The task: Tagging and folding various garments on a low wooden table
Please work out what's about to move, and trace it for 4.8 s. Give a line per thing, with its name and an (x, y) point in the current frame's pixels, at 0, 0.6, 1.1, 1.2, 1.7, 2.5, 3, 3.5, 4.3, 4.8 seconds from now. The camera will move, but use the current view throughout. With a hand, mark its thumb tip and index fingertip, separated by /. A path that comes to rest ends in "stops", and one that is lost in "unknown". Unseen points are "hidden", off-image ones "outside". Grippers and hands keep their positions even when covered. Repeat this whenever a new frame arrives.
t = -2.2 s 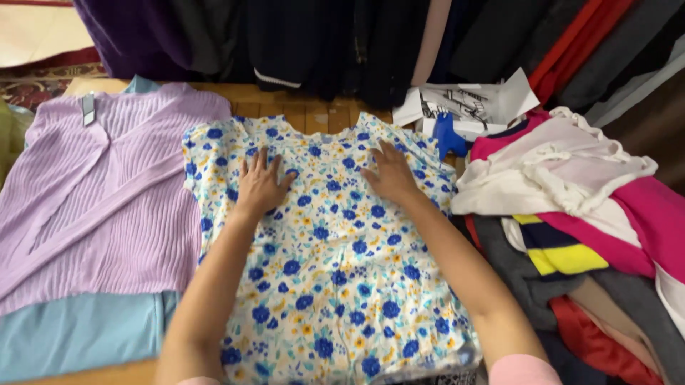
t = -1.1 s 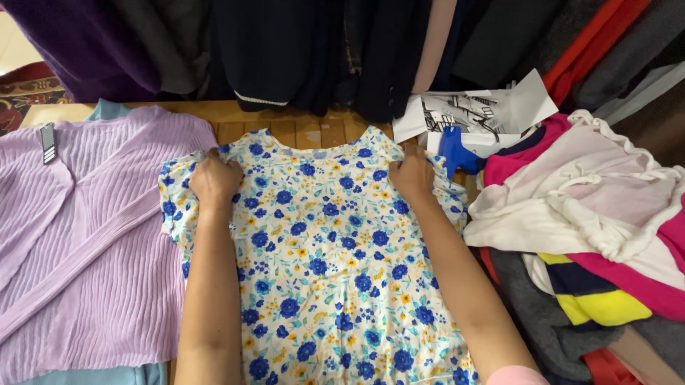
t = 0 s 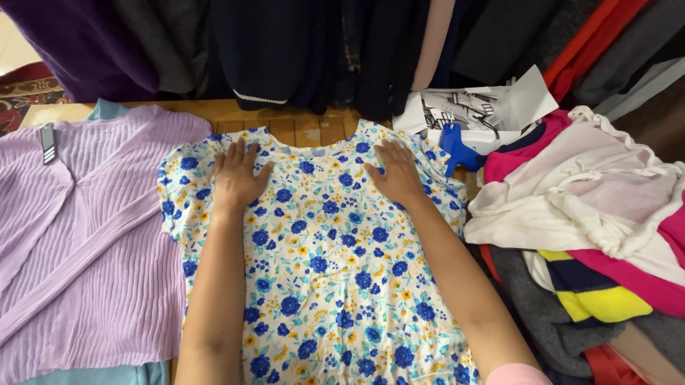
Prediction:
blue tagging gun: (456, 148) (456, 148) (456, 148) (456, 148) (461, 133) (552, 86) (533, 94) (421, 143) (332, 186) (328, 192)
black and white striped tag: hidden hidden hidden hidden hidden (449, 116) (431, 115) (307, 153) (309, 154) (303, 163)
left hand: (274, 164)/(255, 145) (279, 170)/(258, 147) (315, 171)/(302, 150) (324, 169)/(312, 149) (320, 171)/(311, 153) (446, 120)/(431, 122) (415, 112)/(416, 112) (290, 166)/(289, 160) (309, 184)/(297, 150) (301, 171)/(298, 153)
right hand: (365, 168)/(375, 148) (362, 173)/(377, 150) (456, 125)/(462, 123) (475, 136)/(479, 127) (463, 154)/(470, 126) (542, 103)/(550, 76) (526, 111)/(532, 82) (439, 158)/(427, 128) (330, 191)/(330, 162) (325, 198)/(322, 164)

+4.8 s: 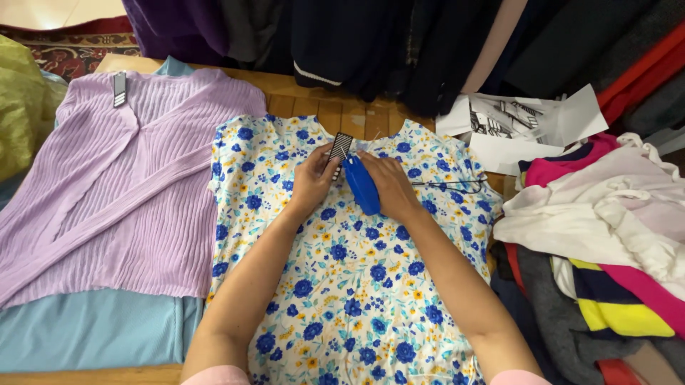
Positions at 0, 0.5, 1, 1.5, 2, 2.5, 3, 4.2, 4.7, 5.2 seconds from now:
blue tagging gun: (361, 183) (365, 180) (372, 179) (405, 160) (414, 156) (416, 156) (406, 168) (405, 169) (401, 170) (393, 167)
black and white striped tag: (339, 153) (344, 161) (348, 162) (378, 150) (384, 147) (388, 142) (387, 149) (398, 153) (395, 152) hidden
left hand: (337, 160)/(336, 142) (339, 167)/(341, 143) (348, 176)/(353, 167) (329, 148)/(333, 140) (352, 147)/(352, 137) (364, 144)/(364, 140) (367, 138)/(371, 125) (375, 144)/(375, 134) stops
right hand: (355, 190)/(358, 157) (356, 191)/(362, 157) (357, 210)/(358, 151) (385, 178)/(379, 165) (392, 175)/(387, 167) (395, 177)/(391, 149) (395, 193)/(394, 142) (394, 196)/(391, 144) (391, 194)/(390, 142) (382, 189)/(388, 138)

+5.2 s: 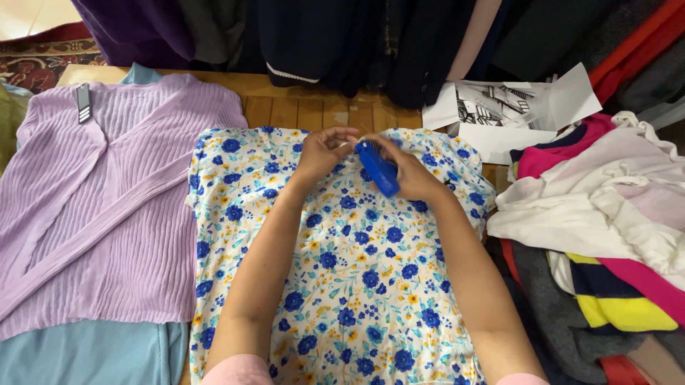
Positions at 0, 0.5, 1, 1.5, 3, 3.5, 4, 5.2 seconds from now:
blue tagging gun: (377, 168) (386, 151) (386, 150) (386, 151) (368, 158) (396, 139) (393, 154) (363, 132)
left hand: (356, 149)/(358, 132) (356, 138)/(352, 117) (354, 138)/(350, 114) (355, 138)/(351, 115) (350, 141)/(350, 127) (337, 134)/(337, 123) (291, 144)/(273, 129) (349, 127)/(347, 137)
right hand: (367, 193)/(370, 138) (370, 157)/(378, 177) (356, 151)/(361, 158) (367, 147)/(367, 171) (351, 165)/(368, 173) (381, 154)/(393, 149) (396, 172)/(400, 156) (407, 142)/(409, 135)

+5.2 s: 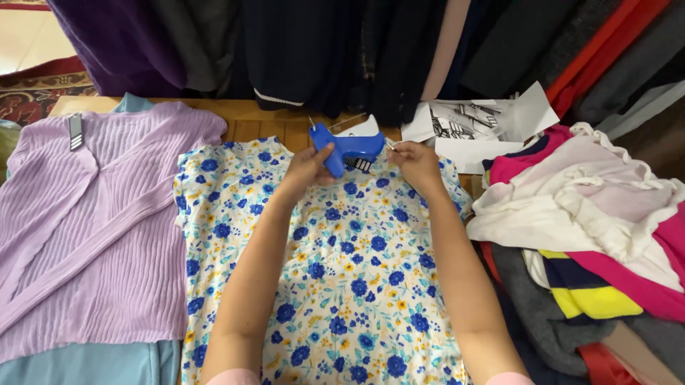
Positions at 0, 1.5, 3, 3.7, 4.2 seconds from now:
blue tagging gun: (345, 148) (459, 115) (470, 123) stops
black and white striped tag: (360, 164) (360, 164) (353, 157) (324, 172) (325, 178)
left hand: (332, 145)/(331, 154) (449, 119)/(431, 109) (336, 184)/(325, 160) (328, 172)/(324, 156) (329, 181)/(324, 161)
right hand: (387, 157)/(389, 151) (507, 129)/(501, 118) (365, 165)/(363, 158) (321, 198)/(324, 190) (395, 162)/(393, 155)

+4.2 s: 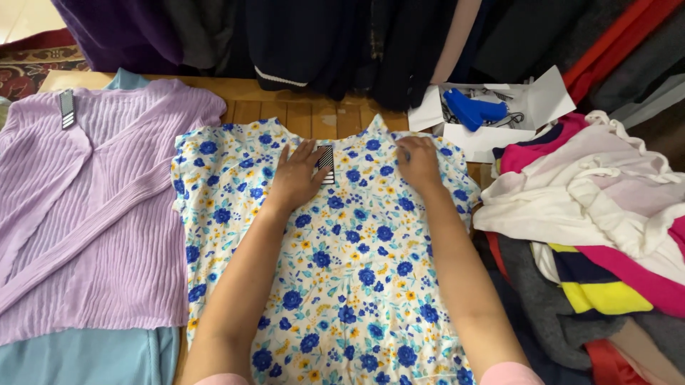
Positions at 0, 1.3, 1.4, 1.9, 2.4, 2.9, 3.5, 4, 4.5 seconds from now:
left hand: (331, 169)/(325, 148) (320, 169)/(313, 151) (319, 168)/(312, 152) (319, 168)/(312, 151) (319, 168)/(312, 150) (319, 167)/(310, 149) (253, 149)/(257, 134) (206, 158)/(188, 154) (171, 151)/(153, 141)
right hand: (398, 151)/(396, 144) (407, 154)/(422, 137) (403, 148)/(415, 142) (414, 136)/(424, 129) (405, 143)/(406, 138) (384, 153)/(389, 139) (417, 148)/(430, 139) (423, 147)/(431, 153) (453, 142)/(457, 138)

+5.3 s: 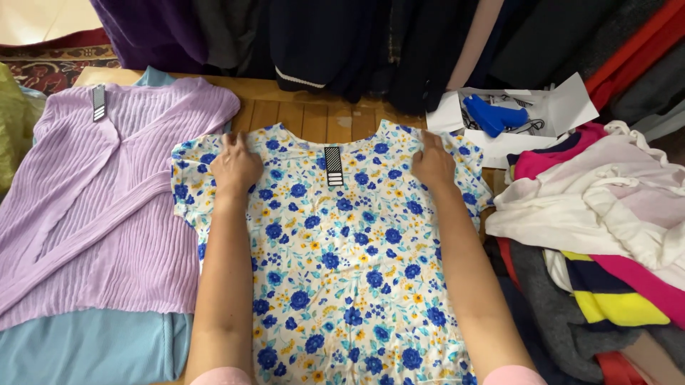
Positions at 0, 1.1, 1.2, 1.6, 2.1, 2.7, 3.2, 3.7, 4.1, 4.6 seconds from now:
white top with blue floral print: (338, 264) (339, 271) (338, 271) (320, 284) (240, 273) (227, 278) (241, 269) (244, 270) stops
black and white striped tag: (334, 166) (334, 176) (333, 180) (312, 165) (203, 158) (178, 164) (211, 177) stops
left hand: (252, 158)/(243, 136) (245, 210)/(216, 193) (242, 204)/(216, 188) (194, 144)/(200, 147) (5, 128)/(12, 129) outside (108, 151)/(102, 150) (132, 134)/(127, 133) (139, 174)/(134, 166) (84, 277)/(85, 298)
right hand: (418, 153)/(422, 133) (407, 183)/(423, 169) (407, 180)/(421, 164) (389, 160)/(393, 155) (318, 131)/(324, 126) (306, 120)/(319, 121) (312, 122)/(320, 118) (327, 113)/(328, 112) (335, 128)/(341, 122) (359, 150)/(365, 154)

